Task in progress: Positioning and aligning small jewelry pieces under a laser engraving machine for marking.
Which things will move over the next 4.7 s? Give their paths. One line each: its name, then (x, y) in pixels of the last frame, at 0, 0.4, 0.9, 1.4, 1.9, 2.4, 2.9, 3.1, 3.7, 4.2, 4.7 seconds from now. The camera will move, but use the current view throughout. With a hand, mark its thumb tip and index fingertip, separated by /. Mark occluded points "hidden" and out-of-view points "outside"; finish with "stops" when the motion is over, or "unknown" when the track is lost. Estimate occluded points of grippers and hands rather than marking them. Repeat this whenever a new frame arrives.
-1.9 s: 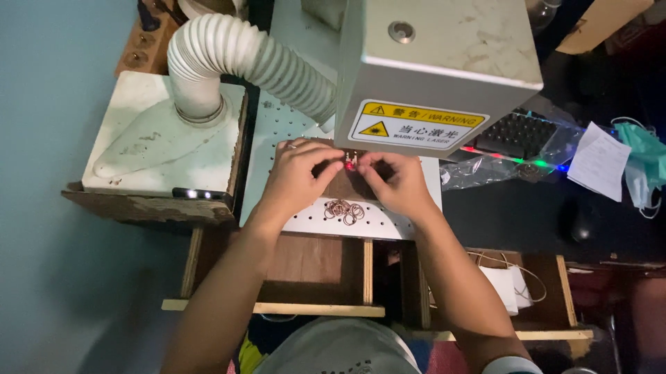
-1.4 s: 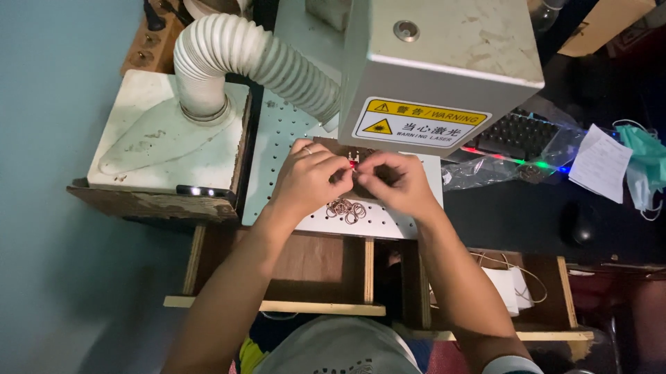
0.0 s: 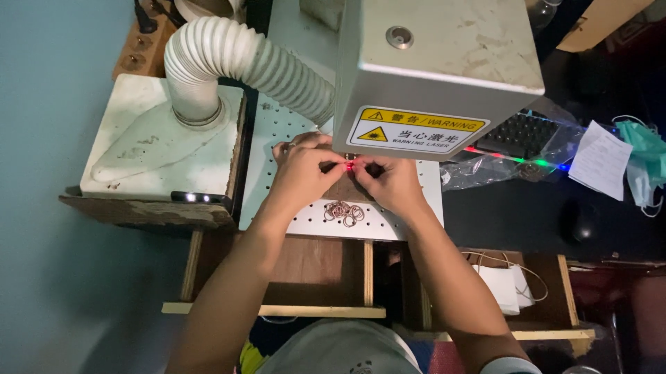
small rose-gold ring: (350, 165) (349, 165) (349, 165) (349, 165) (349, 165) (349, 165) (349, 165) (349, 165) (350, 162) (367, 157) (367, 157)
left hand: (343, 167)/(344, 163) (337, 176)/(330, 149) (320, 200)/(306, 159) (320, 200)/(306, 159) (320, 201)/(306, 159) (321, 202)/(303, 159) (310, 193)/(299, 159) (280, 171)/(291, 153) (272, 179)/(289, 157) (264, 180)/(287, 159) (326, 198)/(345, 184)
right hand: (357, 174)/(355, 169) (375, 169)/(380, 161) (384, 211)/(385, 174) (384, 209)/(386, 173) (382, 209)/(385, 175) (382, 210)/(386, 174) (383, 210)/(393, 171) (394, 195)/(404, 167) (359, 171)/(353, 165) (374, 178)/(376, 172) (350, 229)/(352, 227)

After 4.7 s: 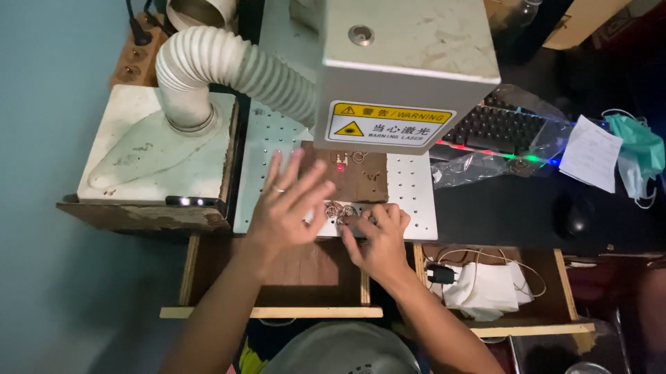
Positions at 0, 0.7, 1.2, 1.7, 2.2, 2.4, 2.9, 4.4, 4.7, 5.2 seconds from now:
small rose-gold ring: hidden (346, 213) (354, 213) (352, 214) (345, 211) (341, 204) (342, 165) stops
left hand: (319, 198)/(337, 183) (337, 223)/(342, 191) (337, 217)/(340, 193) (345, 224)/(351, 223) (344, 215)/(342, 216) (332, 196)/(325, 207) (334, 176)/(334, 160) (335, 169)/(336, 163) stops
right hand: (344, 228)/(347, 226) (347, 220)/(348, 220) (356, 214)/(356, 217) (356, 217)/(354, 214) (350, 214)/(352, 209) (342, 207)/(342, 209) (350, 168)/(349, 159) (352, 169)/(350, 163) stops

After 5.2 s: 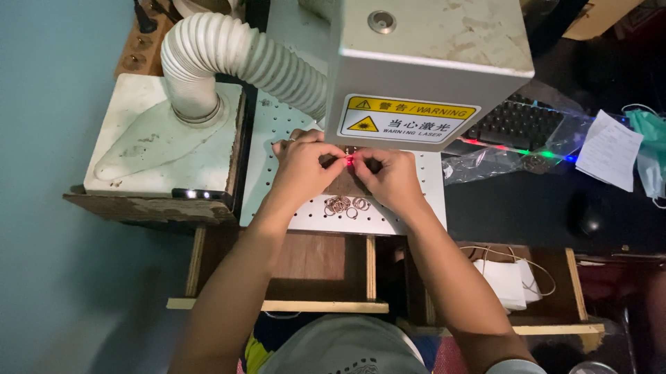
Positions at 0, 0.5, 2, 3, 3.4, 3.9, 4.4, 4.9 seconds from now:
left hand: (343, 162)/(343, 160) (343, 163)/(342, 161) (316, 195)/(306, 157) (317, 195)/(306, 156) (317, 195)/(305, 156) (317, 196)/(304, 154) (315, 197)/(304, 155) (315, 195)/(315, 163)
right hand: (356, 164)/(354, 159) (356, 164)/(354, 157) (379, 206)/(387, 174) (380, 205)/(387, 173) (381, 205)/(387, 174) (379, 206)/(388, 174) (384, 196)/(397, 167) (371, 162)/(371, 161)

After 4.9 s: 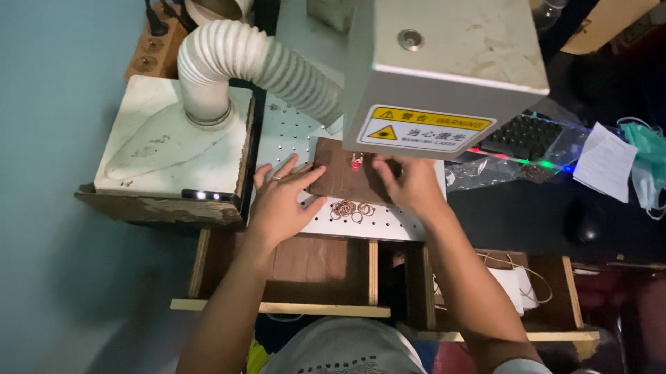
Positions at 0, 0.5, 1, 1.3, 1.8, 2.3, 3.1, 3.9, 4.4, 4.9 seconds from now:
small rose-gold ring: hidden hidden (356, 216) (357, 220) (365, 231) (382, 223) (357, 163) stops
left hand: (322, 199)/(323, 168) (321, 197)/(323, 169) (321, 200)/(324, 171) (322, 199)/(324, 171) (322, 201)/(321, 171) (380, 232)/(380, 227) (349, 168)/(350, 159) stops
right hand: (379, 168)/(378, 167) (372, 173)/(369, 168) (393, 142)/(394, 142) (361, 233)/(359, 230) (364, 235)/(365, 234) (389, 224)/(386, 215) (365, 166)/(362, 160) stops

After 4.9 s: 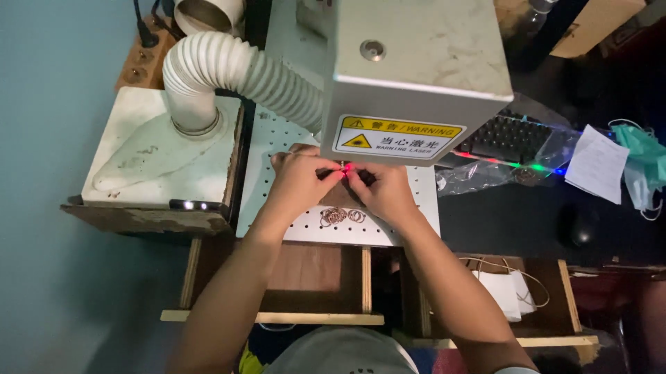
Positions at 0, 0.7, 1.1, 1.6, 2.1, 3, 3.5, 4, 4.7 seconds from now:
left hand: (337, 172)/(337, 169) (336, 172)/(339, 169) (311, 211)/(292, 163) (310, 208)/(301, 173) stops
right hand: (352, 175)/(350, 167) (354, 178)/(353, 172) (374, 218)/(389, 180) (372, 214)/(383, 181) (376, 215)/(384, 182) (374, 216)/(386, 181) (378, 217)/(395, 176) (382, 211)/(397, 176) (392, 199)/(404, 173)

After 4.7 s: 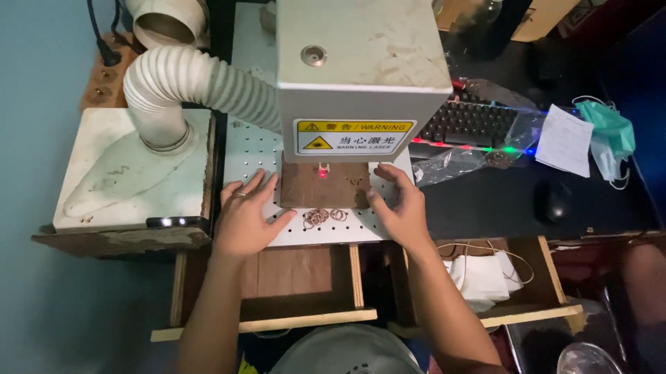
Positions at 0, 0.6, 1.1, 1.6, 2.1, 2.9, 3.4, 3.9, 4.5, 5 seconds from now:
small rose-gold ring: (323, 172) (334, 161) hidden hidden hidden hidden hidden hidden hidden hidden
small rose-gold ring: hidden hidden hidden (338, 212) (351, 229) (327, 201) (322, 172) stops
left hand: (293, 214)/(276, 174) (293, 214)/(276, 176) (292, 213)/(275, 176) (286, 210)/(271, 176) (301, 216)/(300, 205) (321, 201)/(322, 200) (315, 181)/(314, 168) (318, 176)/(317, 169) stops
right hand: (370, 194)/(380, 167) (339, 159)/(340, 153) (345, 220)/(347, 217) (347, 223)/(345, 221) (370, 221)/(363, 223) (328, 207)/(328, 201) (331, 172)/(330, 168) (332, 173)/(332, 168) (331, 175)/(332, 171) (329, 174)/(326, 168)

